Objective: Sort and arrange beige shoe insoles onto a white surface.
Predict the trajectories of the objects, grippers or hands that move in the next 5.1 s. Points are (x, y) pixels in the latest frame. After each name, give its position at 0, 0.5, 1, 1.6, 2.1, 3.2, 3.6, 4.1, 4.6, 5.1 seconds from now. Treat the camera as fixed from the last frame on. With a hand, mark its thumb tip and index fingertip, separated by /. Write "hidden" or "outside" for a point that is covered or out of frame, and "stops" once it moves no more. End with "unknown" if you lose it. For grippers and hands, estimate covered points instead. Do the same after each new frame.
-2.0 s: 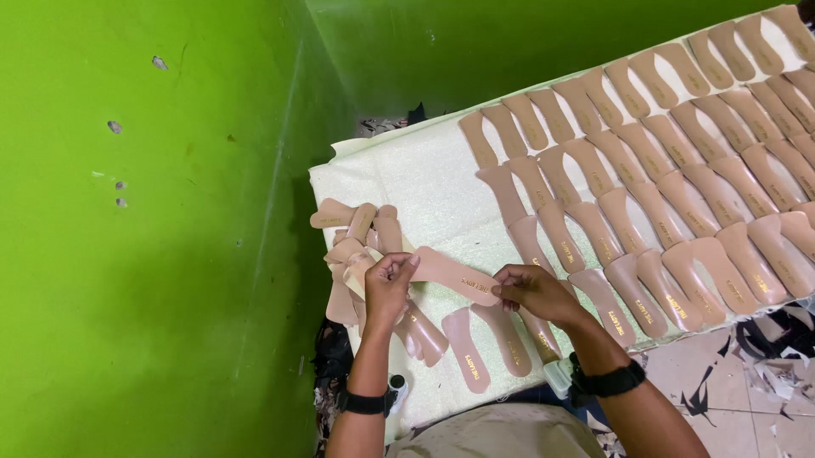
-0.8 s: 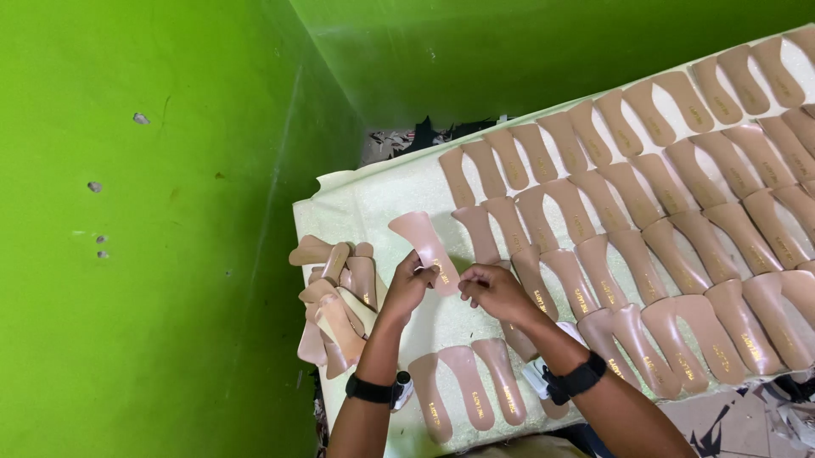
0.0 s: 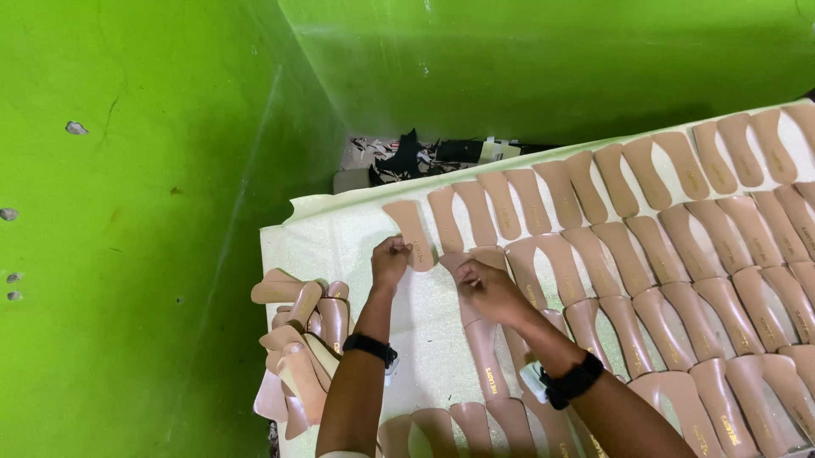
beige insole with gold logo: (411, 233) (414, 226) (416, 228) (417, 229) (420, 224) stops
left hand: (409, 247)/(409, 243) (409, 239)/(410, 233) (411, 241)/(410, 239) (412, 239)/(408, 238) (411, 238)/(408, 234) (412, 235)/(410, 233) (412, 234)/(406, 228) (413, 235)/(407, 215) (402, 232)/(395, 217) (307, 266)/(312, 257)
right hand: (463, 289)/(459, 277) (430, 253)/(433, 241) (428, 247)/(432, 246) (424, 251)/(435, 250) (434, 245)/(438, 238) (414, 241)/(440, 232) (415, 238)/(439, 230) (423, 238)/(429, 238) (437, 233)/(437, 228) (431, 250)/(431, 241)

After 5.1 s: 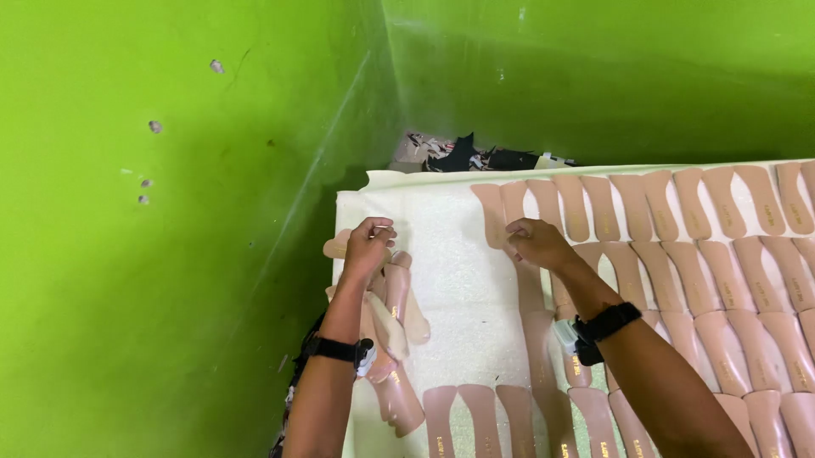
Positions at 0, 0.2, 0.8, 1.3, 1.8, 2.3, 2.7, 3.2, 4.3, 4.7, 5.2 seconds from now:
beige insole with gold logo: (359, 332) (359, 332) (359, 332) (347, 341) (340, 353) (371, 331) (436, 350) (466, 340) (483, 282) (490, 277) (488, 272)
left hand: (386, 231)/(391, 224) (350, 259)/(355, 253) (319, 326)/(324, 323) (343, 344)/(342, 324) (342, 341)/(343, 325) (362, 325)/(379, 341) (433, 327)/(437, 329) (465, 327)/(467, 324) (477, 270)/(477, 268) stops
right hand: (511, 238)/(509, 231) (474, 264)/(472, 255) (370, 307)/(370, 291) (345, 323)/(336, 299) (348, 324)/(353, 319) (404, 374)/(406, 372) (450, 419)/(447, 401) (484, 384)/(490, 378) (497, 319)/(502, 308) (501, 316)/(510, 293) (492, 313)/(503, 300)

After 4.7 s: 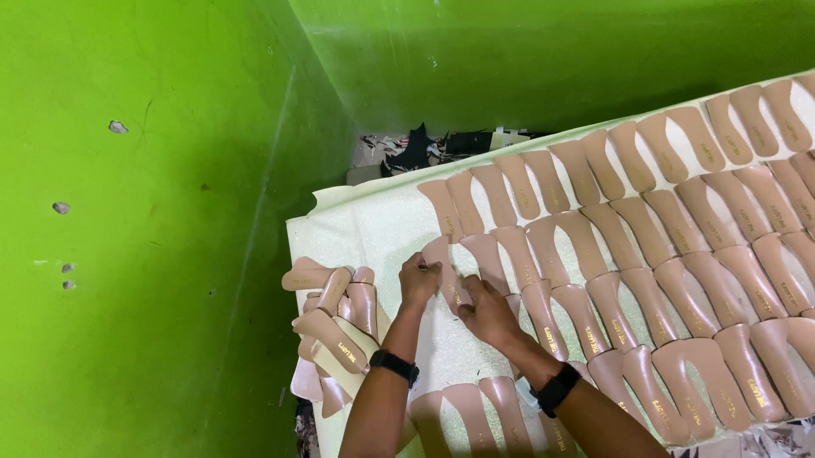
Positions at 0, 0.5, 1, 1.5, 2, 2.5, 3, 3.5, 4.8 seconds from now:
right hand: (462, 309)/(466, 285) (456, 307)/(464, 291) (453, 305)/(462, 287) (456, 307)/(466, 286) (459, 302)/(467, 288) (462, 301)/(470, 284) (459, 300)/(471, 282) (493, 288)/(494, 283) (497, 261)/(496, 251)

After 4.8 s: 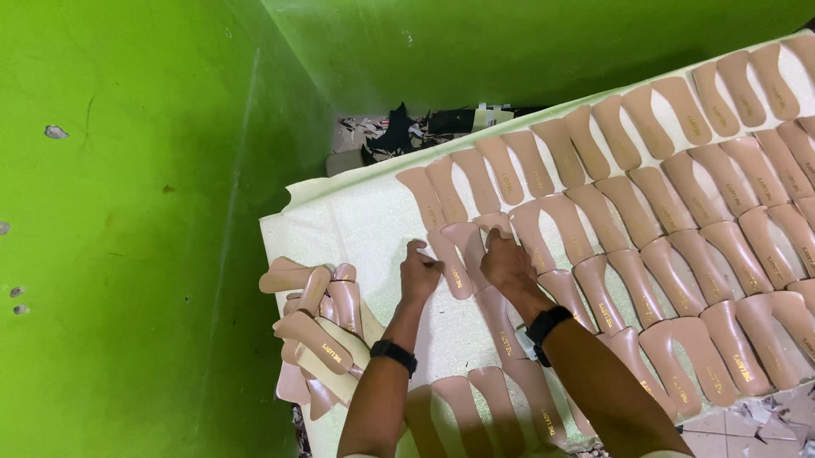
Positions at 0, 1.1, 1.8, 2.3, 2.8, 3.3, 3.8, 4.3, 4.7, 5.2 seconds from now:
left hand: (442, 264)/(425, 245) (444, 262)/(426, 246) (446, 266)/(429, 252) (446, 267)/(431, 255) (451, 277)/(432, 260) (484, 330)/(476, 326) (497, 335)/(495, 341) (496, 330)/(499, 338) (498, 328)/(500, 335) (499, 328)/(494, 333)
right hand: (492, 255)/(491, 244) (498, 252)/(501, 246) (511, 246)/(519, 232) (514, 243)/(521, 234) (512, 274)/(509, 268) (546, 295)/(551, 289) (554, 311)/(559, 305) (557, 307)/(559, 303) (558, 309)/(554, 296) (559, 307)/(564, 305)

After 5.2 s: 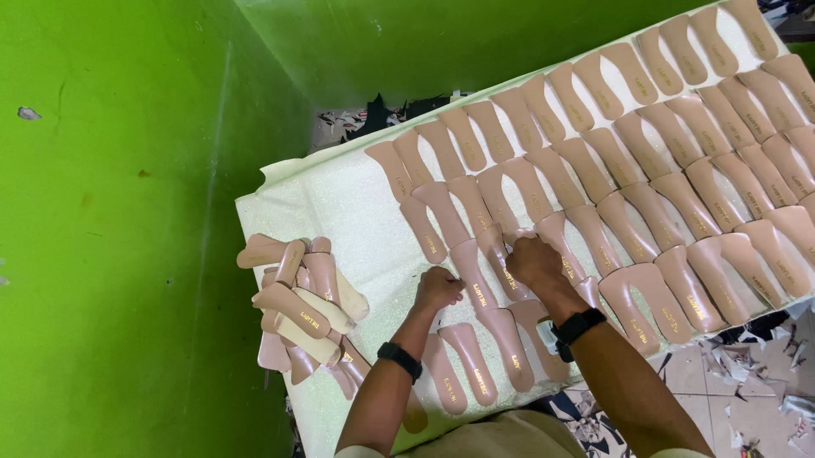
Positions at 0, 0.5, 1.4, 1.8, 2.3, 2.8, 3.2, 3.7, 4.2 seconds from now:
beige insole with gold logo: (294, 310) (294, 310) (294, 310) (294, 310) (294, 310) (280, 307) (280, 304) (291, 291) (282, 296)
left hand: (462, 284)/(458, 290) (428, 254)/(418, 252) (424, 248)/(412, 242) (294, 295)/(293, 289) (244, 392)/(246, 385) (255, 394)/(258, 388) (248, 369)/(250, 363) (291, 322)/(280, 315) (265, 313)/(259, 306)
right hand: (514, 257)/(519, 256) (490, 259)/(494, 257) (482, 253)/(492, 253) (371, 277)/(378, 270) (304, 316)/(315, 306) (279, 337)/(287, 303) (285, 333)/(294, 312) (290, 309)/(298, 302) (284, 314)/(289, 300)

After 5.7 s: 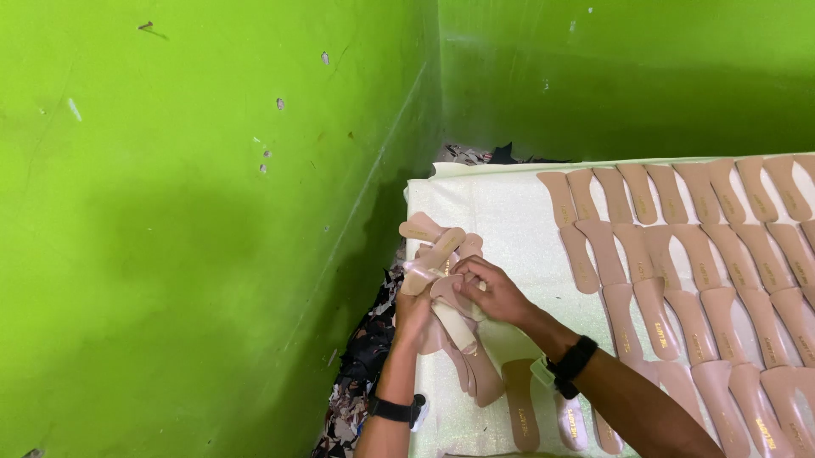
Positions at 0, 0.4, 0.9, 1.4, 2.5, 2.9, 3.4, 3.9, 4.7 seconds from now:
beige insole with gold logo: (452, 294) (491, 272) (543, 310) (559, 343) (617, 318) (616, 319) (613, 320) (622, 325) (615, 323)
beige insole with gold logo: (424, 271) (430, 292) (429, 289) (412, 291) stops
left hand: (434, 281)/(433, 274) (425, 287)/(420, 284) (425, 291)/(396, 271) (507, 308)/(506, 299) (611, 317)/(598, 290) (615, 315)/(614, 305) (613, 314)/(612, 303) (616, 318)/(614, 306) (605, 322)/(602, 317)
right hand: (455, 286)/(454, 280) (492, 258)/(494, 256) (551, 309)/(548, 299) (569, 337)/(569, 334) (644, 378)/(639, 359) (682, 384)/(674, 364) (685, 380)/(676, 363) (664, 366)/(652, 347) (662, 361)/(650, 342)

